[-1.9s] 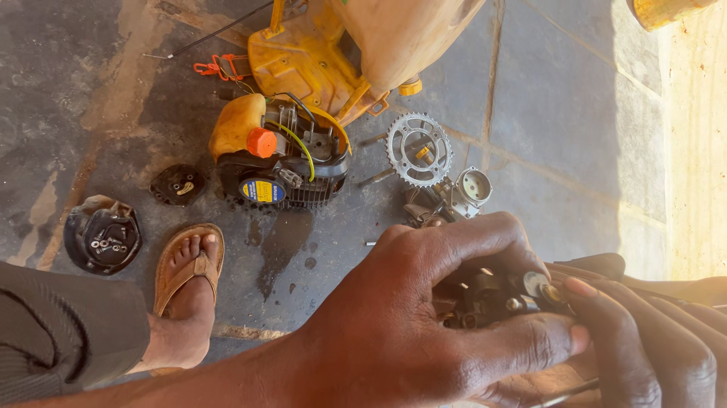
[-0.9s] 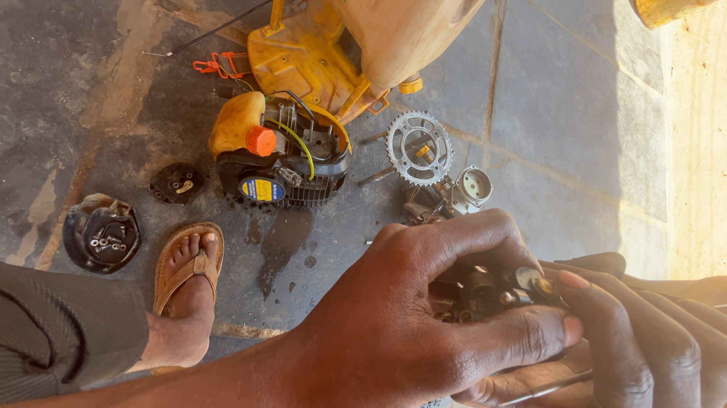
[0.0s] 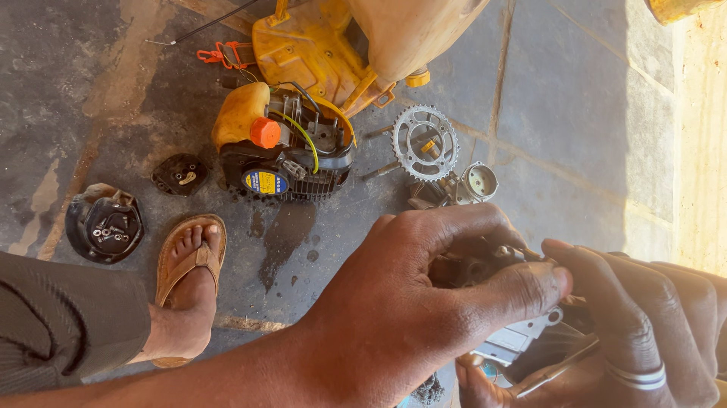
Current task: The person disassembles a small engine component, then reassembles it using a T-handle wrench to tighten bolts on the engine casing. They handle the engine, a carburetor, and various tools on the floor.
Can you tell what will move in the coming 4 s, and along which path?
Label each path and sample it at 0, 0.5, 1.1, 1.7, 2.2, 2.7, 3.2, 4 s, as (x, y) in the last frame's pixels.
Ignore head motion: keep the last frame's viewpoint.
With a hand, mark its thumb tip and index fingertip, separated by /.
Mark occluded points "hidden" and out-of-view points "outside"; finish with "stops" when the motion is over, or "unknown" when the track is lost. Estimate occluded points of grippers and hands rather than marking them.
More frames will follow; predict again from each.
small metal carburetor: (505, 297) (509, 295) (486, 265) (478, 275) (468, 294) (458, 292) (454, 275) (422, 196)
small green-handled screwdriver: (559, 368) (566, 366) (560, 336) (555, 315) (554, 319) (538, 319) (546, 321) hidden
left hand: (558, 288)/(541, 303) (553, 279)/(547, 295) (520, 257)/(520, 262) (519, 354)/(514, 256) (490, 358)/(479, 244) (493, 342)/(453, 240) (451, 330)/(482, 204) (455, 225)/(463, 156)
right hand: (455, 321)/(558, 244) (465, 319)/(556, 240) (456, 295)/(540, 224) (492, 282)/(519, 227) (506, 288)/(504, 244) (490, 280)/(466, 254) (464, 281)/(482, 226) (512, 233)/(503, 186)

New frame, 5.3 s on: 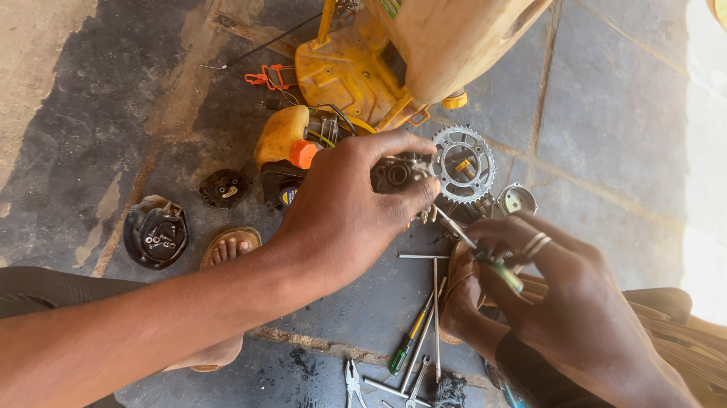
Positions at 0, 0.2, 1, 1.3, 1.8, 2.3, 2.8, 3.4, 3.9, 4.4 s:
small green-handled screwdriver: (483, 255) (465, 274) (445, 312) (450, 284) (488, 233) (489, 252) (479, 281) (442, 299) (451, 302) (460, 288)
left hand: (432, 192)/(427, 161) (437, 182)/(430, 145) (438, 169)/(431, 138) (444, 178)/(436, 147) (445, 176)/(436, 142) (442, 178)/(432, 146) (435, 185)/(431, 155) (444, 180)/(441, 148) (440, 190)/(437, 162) (423, 172)/(430, 157)
right hand: (464, 290)/(468, 245) (475, 301)/(455, 261) (434, 336)/(420, 310) (449, 319)/(443, 301) (490, 256)/(482, 217) (465, 294)/(463, 263) (463, 303)/(453, 274) (464, 326)/(466, 317) (467, 325)/(477, 317) (446, 309)/(440, 288)

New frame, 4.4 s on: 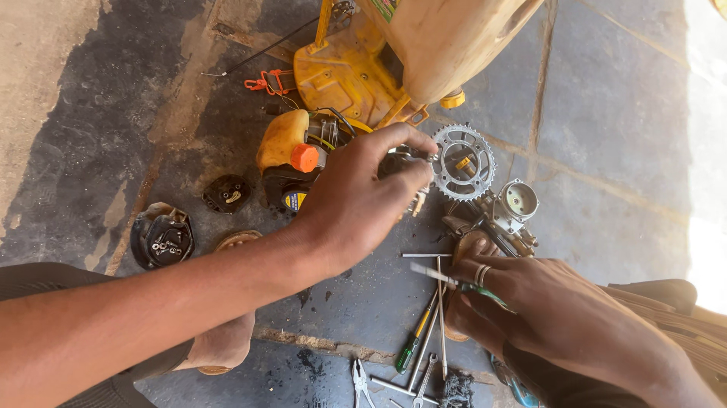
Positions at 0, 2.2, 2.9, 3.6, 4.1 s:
small metal carburetor: (406, 172) hidden hidden (296, 101) (357, 299)
small green-handled screwdriver: (463, 286) hidden hidden (480, 254) (442, 373)
right hand: (450, 306)/(443, 285) (412, 353)/(404, 346) (328, 223)/(327, 218) (464, 264)/(461, 260) (439, 407)/(432, 400)

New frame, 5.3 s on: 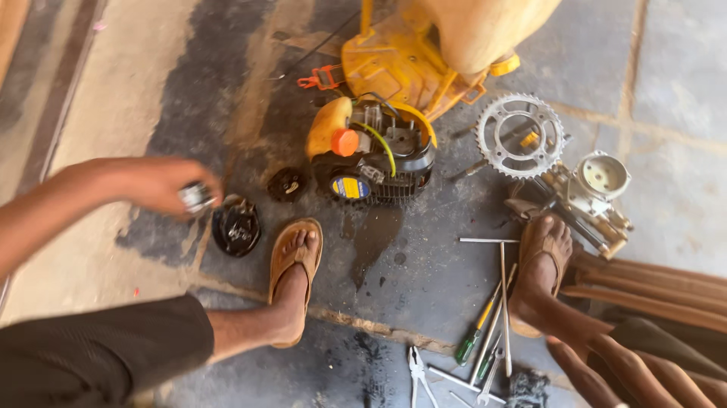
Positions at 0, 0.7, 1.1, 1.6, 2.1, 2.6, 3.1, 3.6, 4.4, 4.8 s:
small metal carburetor: (197, 197) (291, 197) (290, 199) (282, 189) (272, 174) stops
small engine with yellow fuel tank: (370, 153) (370, 153) (370, 153) (370, 153) (377, 157) (381, 147) (368, 211) (366, 228) (361, 207) (366, 210)
left hand: (192, 219)/(218, 203) (297, 209)/(302, 177) (297, 215)/(298, 174) (323, 208)/(309, 127) (351, 171)/(351, 116) (363, 135)/(363, 89) (363, 178)/(364, 160) (353, 194)/(346, 164) (376, 241)/(363, 191) (382, 231)/(368, 186)
right hand: (583, 388)/(555, 346) (555, 224)/(566, 225) (556, 226)/(573, 232) (556, 224)/(560, 223) (554, 222)/(559, 222) (555, 226)/(566, 227) (552, 221)/(554, 222) (553, 223)/(564, 226) (550, 220)/(561, 222) (547, 218)/(560, 219)

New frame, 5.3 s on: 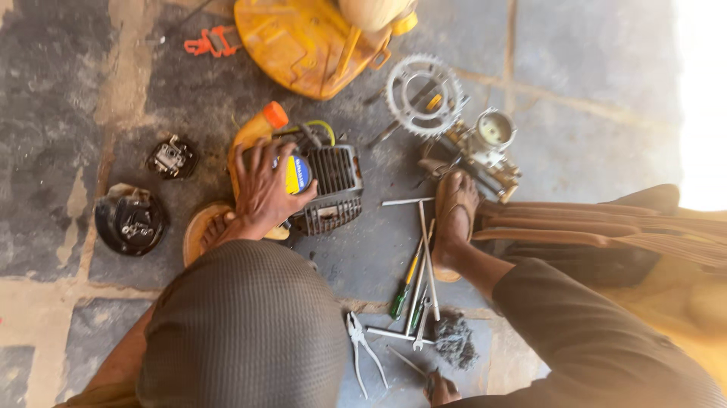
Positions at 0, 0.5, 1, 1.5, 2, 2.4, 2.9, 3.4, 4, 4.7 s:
small engine with yellow fuel tank: (298, 176) (299, 170) (306, 162) (314, 173) (312, 180) (314, 178) (315, 183) (314, 189) (310, 193) (306, 195)
teal T-handle hex wrench: (423, 374) (421, 316) (420, 251) (418, 178) (370, 167) (348, 177) (336, 182) (326, 186) hidden hidden
left hand: (318, 183)/(292, 139) (296, 173)/(289, 127) (130, 12)/outside (332, 146)/(304, 110) (323, 159)/(301, 138) (326, 159)/(304, 138) (330, 168)/(314, 143) (323, 178)/(316, 142) (323, 186)/(310, 153) (314, 194)/(305, 164)
right hand: (455, 178)/(462, 177) (449, 188)/(454, 185) (417, 199)/(419, 194) (409, 173)/(408, 160) (360, 165)/(359, 153) (344, 181)/(349, 173) (340, 217)/(327, 208) (341, 209)/(324, 196) (331, 225)/(318, 216) (317, 226)/(313, 231)

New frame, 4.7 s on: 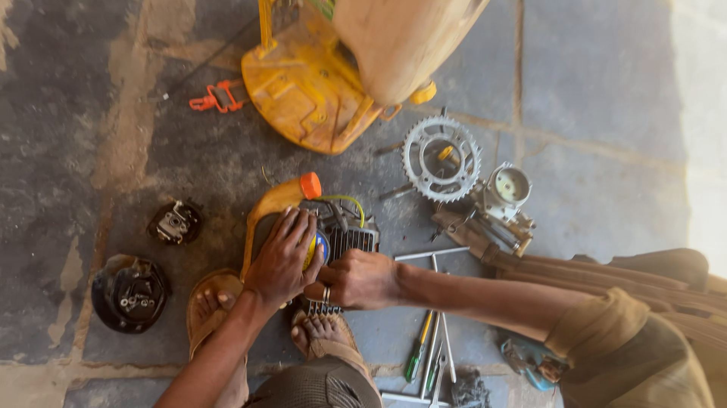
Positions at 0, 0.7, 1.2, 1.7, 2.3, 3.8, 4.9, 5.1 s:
teal T-handle hex wrench: hidden hidden hidden (319, 270) (314, 278) (335, 254) (316, 256) (318, 255)
green and yellow screwdriver: (418, 347) (418, 347) (418, 347) (418, 347) (418, 347) (418, 347) (411, 326) (409, 327)
thick steel T-handle socket wrench: (431, 351) (431, 351) (431, 351) (431, 351) (431, 351) (431, 351) (467, 355) (486, 356)
left hand: (323, 246)/(312, 213) (322, 267)/(334, 238) (319, 251)/(333, 231) (314, 271)/(326, 260) (328, 265)/(329, 249) (321, 262)/(335, 241) (316, 262)/(323, 250) (322, 259)/(318, 255)
right hand: (325, 280)/(322, 286) (299, 346)/(299, 324) (348, 299)/(348, 301) (357, 289)/(323, 274) (329, 285)/(320, 275) (362, 328)/(357, 312) (409, 364)/(408, 351) (424, 365)/(430, 347)

